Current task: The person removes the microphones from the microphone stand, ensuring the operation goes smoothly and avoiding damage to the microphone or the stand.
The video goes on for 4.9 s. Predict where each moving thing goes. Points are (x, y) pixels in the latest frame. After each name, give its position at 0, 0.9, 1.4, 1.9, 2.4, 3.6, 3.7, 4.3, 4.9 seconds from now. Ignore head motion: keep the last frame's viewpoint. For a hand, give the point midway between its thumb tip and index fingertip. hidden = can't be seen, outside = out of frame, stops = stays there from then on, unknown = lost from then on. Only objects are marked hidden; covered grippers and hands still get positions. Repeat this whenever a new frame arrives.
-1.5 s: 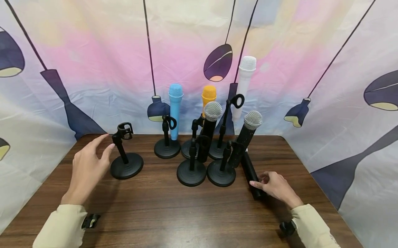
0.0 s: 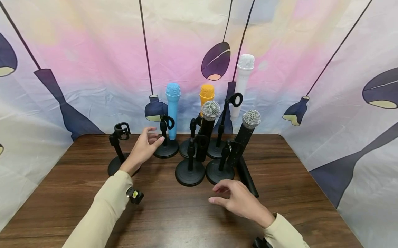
light blue microphone: (173, 110) (173, 110) (171, 112) (169, 118) (167, 123) (165, 134) (164, 136) (167, 146) (177, 156)
black round-base microphone stand: (165, 139) (165, 139) (164, 141) (162, 148) (159, 154) (156, 168) (156, 170) (157, 182) (165, 194)
left hand: (154, 132) (159, 120) (159, 124) (157, 130) (154, 134) (151, 147) (151, 148) (154, 163) (163, 178)
right hand: (206, 196) (178, 190) (174, 184) (166, 168) (162, 145) (155, 139) (155, 140) (157, 154) (167, 165)

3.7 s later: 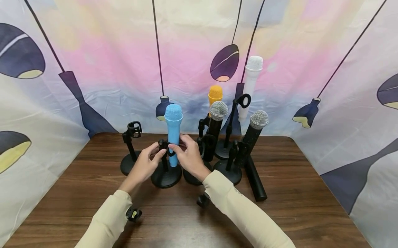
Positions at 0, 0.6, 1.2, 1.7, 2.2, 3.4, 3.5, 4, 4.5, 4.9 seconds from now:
light blue microphone: (173, 134) (176, 143) (185, 154) (196, 158) (211, 159) (222, 160) (221, 160) (221, 160) (222, 158) (222, 157)
black round-base microphone stand: (165, 167) (166, 178) (173, 189) (182, 195) (194, 196) (203, 195) stops
left hand: (161, 147) (164, 161) (171, 175) (180, 182) (191, 185) (205, 172) stops
right hand: (164, 139) (167, 151) (176, 162) (187, 167) (201, 168) (212, 169) (212, 169) (213, 162) (214, 164) (214, 166)

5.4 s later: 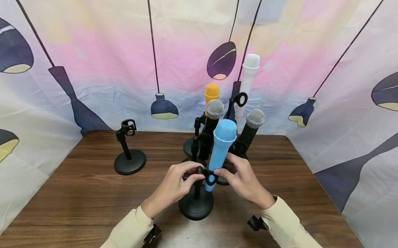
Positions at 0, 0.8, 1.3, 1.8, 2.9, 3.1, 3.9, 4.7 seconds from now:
light blue microphone: (219, 154) (220, 149) (221, 147) (222, 144) (223, 138) (225, 135) (232, 128) (242, 124)
right hand: (210, 164) (210, 162) (209, 161) (208, 163) (211, 155) (212, 152) (218, 146) (228, 142)

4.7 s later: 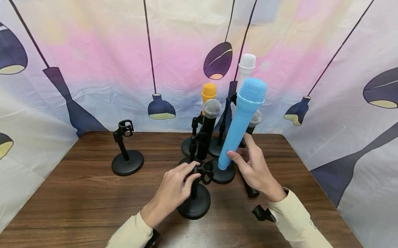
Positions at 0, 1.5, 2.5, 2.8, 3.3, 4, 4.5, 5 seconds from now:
light blue microphone: (239, 123) (265, 140) (268, 146) (267, 149) (263, 156) (258, 167) (256, 169) (256, 169)
black round-base microphone stand: (194, 193) (155, 190) (131, 187) (125, 186) (117, 186) (111, 185) stops
left hand: (196, 170) (149, 166) (119, 163) (112, 163) (103, 162) (96, 160) (93, 158) (92, 156)
right hand: (226, 141) (256, 153) (262, 155) (261, 156) (259, 161) (254, 170) stops

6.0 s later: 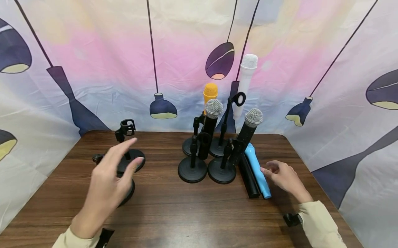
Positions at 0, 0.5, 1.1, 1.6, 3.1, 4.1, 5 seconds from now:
black microphone with silver mesh head: (209, 128) (209, 128) (209, 128) (209, 128) (207, 132) (204, 141) (203, 147)
black round-base microphone stand: (193, 162) (193, 162) (193, 162) (193, 162) (192, 166) (187, 176) (186, 183)
left hand: (133, 148) (168, 156) (181, 150) (191, 141) (192, 148) (188, 158) (186, 164)
right hand: (258, 168) (251, 173) (226, 172) (209, 163) (202, 133) (197, 143) (195, 150)

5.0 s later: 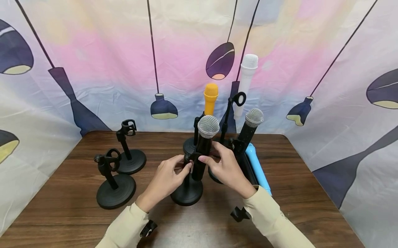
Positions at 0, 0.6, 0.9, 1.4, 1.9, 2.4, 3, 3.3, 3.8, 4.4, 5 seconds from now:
black microphone with silver mesh head: (203, 147) (203, 147) (203, 146) (203, 145) (203, 145) (204, 142) (204, 140) (205, 137) (205, 135) stops
right hand: (196, 150) (196, 148) (195, 148) (195, 146) stops

